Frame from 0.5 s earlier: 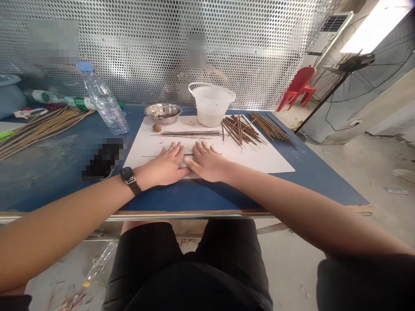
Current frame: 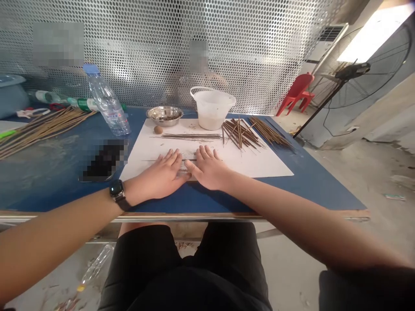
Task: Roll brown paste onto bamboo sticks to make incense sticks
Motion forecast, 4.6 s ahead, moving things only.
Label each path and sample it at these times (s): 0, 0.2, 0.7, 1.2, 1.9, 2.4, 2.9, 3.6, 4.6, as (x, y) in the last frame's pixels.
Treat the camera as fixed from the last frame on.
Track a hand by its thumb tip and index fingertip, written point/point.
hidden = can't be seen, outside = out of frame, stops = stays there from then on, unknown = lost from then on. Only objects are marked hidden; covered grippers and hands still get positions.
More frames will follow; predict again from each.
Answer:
paste-coated incense stick: (188, 160) (189, 158) (187, 164) (186, 163) (179, 161) (174, 167) (175, 172) (186, 163) (188, 165)
left hand: (189, 175)/(181, 156) (187, 156)/(184, 144) (186, 157)/(180, 140) unknown
right hand: (183, 163)/(195, 152) (183, 142)/(198, 135) (184, 151)/(198, 141) (182, 147)/(190, 138) (169, 141)/(185, 132) (164, 155)/(179, 143) (164, 168)/(178, 152) (146, 157)/(166, 142) (135, 163)/(159, 147)

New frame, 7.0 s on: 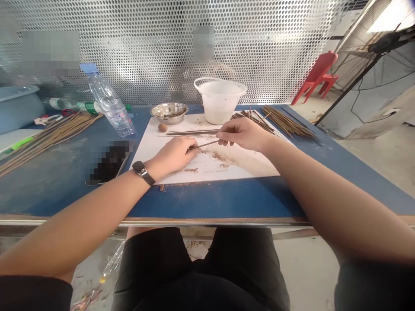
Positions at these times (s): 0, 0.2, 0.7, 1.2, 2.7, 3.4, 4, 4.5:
paste-coated incense stick: (204, 145) (203, 139) (201, 139) (201, 140) (191, 148) (173, 130) (167, 144) (168, 134)
left hand: (201, 150)/(196, 155) (198, 146)/(191, 152) (197, 145)/(190, 150) (199, 145)/(191, 151) (191, 151)/(189, 155) (184, 120)/(183, 109) (159, 107)/(169, 111) (147, 106)/(169, 107)
right hand: (214, 137)/(219, 142) (218, 132)/(222, 138) (214, 140)/(215, 138) (214, 140)/(215, 141) (175, 107)/(171, 107) (189, 142)/(212, 150) (177, 169)/(190, 174) (183, 169)/(187, 173)

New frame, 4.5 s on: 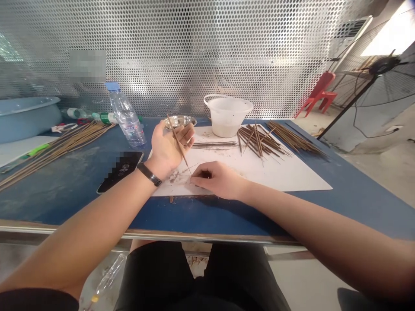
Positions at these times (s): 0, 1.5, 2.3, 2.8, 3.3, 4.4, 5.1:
paste-coated incense stick: (180, 146) (255, 137) hidden hidden hidden hidden hidden
lump of brown paste: hidden hidden (170, 137) (171, 131) (198, 142) (198, 152) (194, 148)
left hand: (161, 119)/(182, 121) (192, 135)/(190, 143) (175, 144)/(168, 138) (182, 140)/(176, 130) (203, 147)/(203, 139) (205, 158)/(196, 160) (203, 156)/(197, 151)
right hand: (193, 181)/(197, 185) (243, 153)/(250, 150) (236, 149)/(246, 152) (216, 149)/(216, 152) (201, 149)/(204, 146) (205, 152)/(203, 154) (207, 139)/(212, 147)

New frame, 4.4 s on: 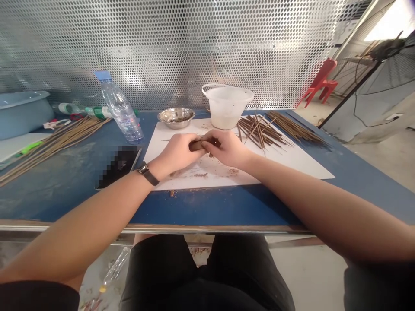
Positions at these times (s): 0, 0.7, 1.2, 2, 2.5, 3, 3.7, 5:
lump of brown paste: (197, 144) (193, 140) (161, 125) (164, 128) hidden hidden hidden hidden
thin bamboo stick with paste: hidden hidden hidden hidden hidden (216, 135) (204, 134) (212, 115)
left hand: (204, 150)/(195, 152) (203, 149)/(196, 143) (165, 132)/(164, 129) (190, 146)/(187, 139) (189, 143)/(186, 138) (189, 136)/(191, 140) (187, 134)/(190, 136) (210, 127)/(204, 134)
right hand: (205, 144)/(203, 147) (206, 131)/(212, 139) (211, 133)/(213, 135) (224, 142)/(218, 143) (229, 139)/(219, 136) (223, 122)/(224, 124) (215, 131)/(217, 127) (203, 111)/(217, 120)

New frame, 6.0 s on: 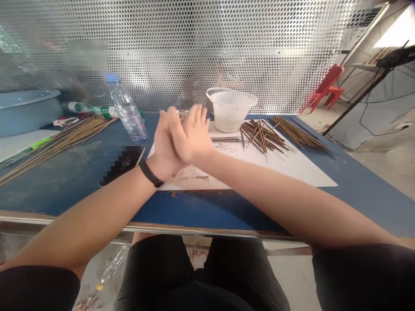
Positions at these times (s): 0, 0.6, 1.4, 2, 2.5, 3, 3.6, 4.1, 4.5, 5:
thin bamboo stick with paste: hidden hidden (214, 151) (211, 157) (211, 176) (208, 158) (213, 174) (211, 176) (214, 177) (209, 177)

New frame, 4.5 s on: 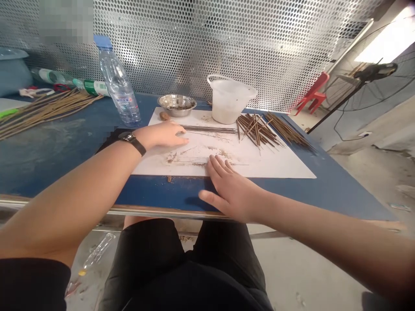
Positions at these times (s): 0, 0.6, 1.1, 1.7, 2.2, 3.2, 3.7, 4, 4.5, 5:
thin bamboo stick with paste: (211, 164) (205, 164) (206, 154) (210, 152) (207, 143) (203, 148) (202, 142) (204, 141) (217, 160) (212, 154)
left hand: (189, 143)/(185, 132) (188, 141)/(184, 133) (193, 141)/(188, 132) (196, 156)/(192, 156) (195, 144)/(191, 144) (195, 152)/(190, 155) (188, 141)/(183, 144) (183, 131)/(174, 135) (187, 131)/(175, 133) (186, 134)/(178, 137)
right hand: (195, 196)/(204, 162) (190, 171)/(201, 148) (191, 162)/(200, 145) (219, 135)/(213, 140) (216, 142)/(214, 146) (204, 148)/(200, 151) (192, 138)/(194, 140) (176, 138)/(190, 126) (182, 162)/(192, 144) (183, 149)/(195, 135)

